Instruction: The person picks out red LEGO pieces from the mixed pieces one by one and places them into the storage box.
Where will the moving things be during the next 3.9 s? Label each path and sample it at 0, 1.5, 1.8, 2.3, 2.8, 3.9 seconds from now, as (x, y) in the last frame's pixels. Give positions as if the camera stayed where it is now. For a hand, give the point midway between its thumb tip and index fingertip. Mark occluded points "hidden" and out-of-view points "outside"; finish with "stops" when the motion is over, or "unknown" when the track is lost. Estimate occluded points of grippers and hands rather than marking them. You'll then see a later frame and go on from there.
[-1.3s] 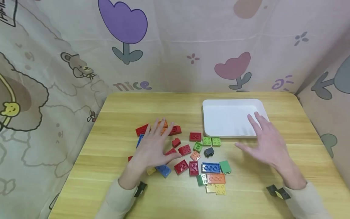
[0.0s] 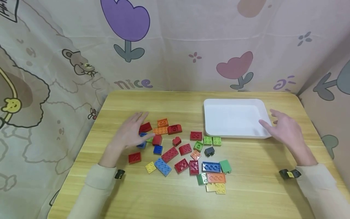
long red LEGO brick: (145, 128) (145, 128) (145, 128) (145, 128) (145, 126) (153, 119)

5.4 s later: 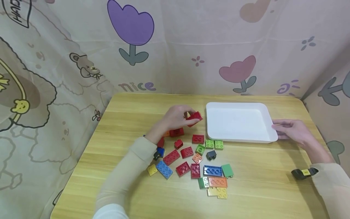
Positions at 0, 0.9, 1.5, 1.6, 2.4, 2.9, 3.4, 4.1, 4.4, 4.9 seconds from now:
long red LEGO brick: (194, 119) (219, 120) (240, 122) (243, 121) (258, 114) (261, 118) (260, 123) (260, 125) (257, 125) (257, 125)
left hand: (194, 118) (221, 120) (242, 124) (245, 124) (258, 118) (262, 120) (260, 125) (261, 127) (260, 127) (260, 124)

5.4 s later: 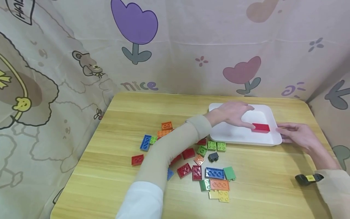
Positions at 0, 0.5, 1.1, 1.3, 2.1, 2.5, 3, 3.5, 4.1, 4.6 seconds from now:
short red LEGO brick: (202, 142) (202, 142) (202, 142) (202, 142) (202, 142) (202, 142) (202, 142) (201, 141) (202, 137) (211, 136)
left hand: (254, 119) (238, 114) (221, 120) (213, 122) (197, 137) (197, 140) (198, 142) (197, 143) (199, 138) (208, 138)

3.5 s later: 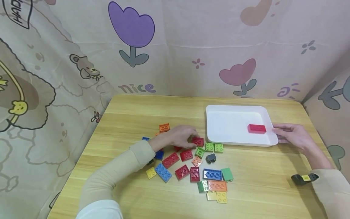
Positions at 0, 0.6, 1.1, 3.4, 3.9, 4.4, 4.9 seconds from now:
short red LEGO brick: (198, 142) (199, 137) (208, 136) (248, 122) (252, 118) stops
left hand: (195, 144) (197, 139) (205, 139) (248, 124) (251, 120) stops

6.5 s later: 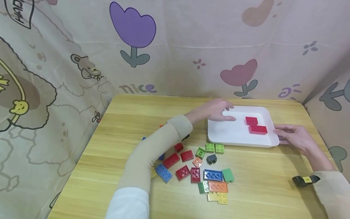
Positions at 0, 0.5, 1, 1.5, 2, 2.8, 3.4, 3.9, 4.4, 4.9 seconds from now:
red LEGO piece with rounded ends: (177, 135) (177, 135) (177, 135) (177, 135) (177, 135) (177, 135) (176, 134) (177, 131) (184, 127) (197, 129)
left hand: (233, 114) (220, 113) (200, 115) (182, 123) (175, 130) (174, 135) (174, 136) (175, 133) (180, 129) (194, 132)

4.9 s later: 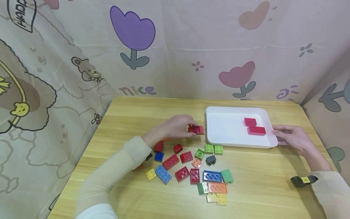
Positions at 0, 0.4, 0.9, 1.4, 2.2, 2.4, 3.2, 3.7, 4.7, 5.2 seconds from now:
red LEGO piece with rounded ends: (196, 130) (205, 130) (219, 131) (235, 132) (251, 133) (254, 134) (253, 138) (254, 140) (250, 140) (250, 140)
left hand: (193, 133) (203, 133) (218, 134) (234, 134) (251, 135) (253, 137) (253, 142) (254, 143) (247, 136) (239, 132)

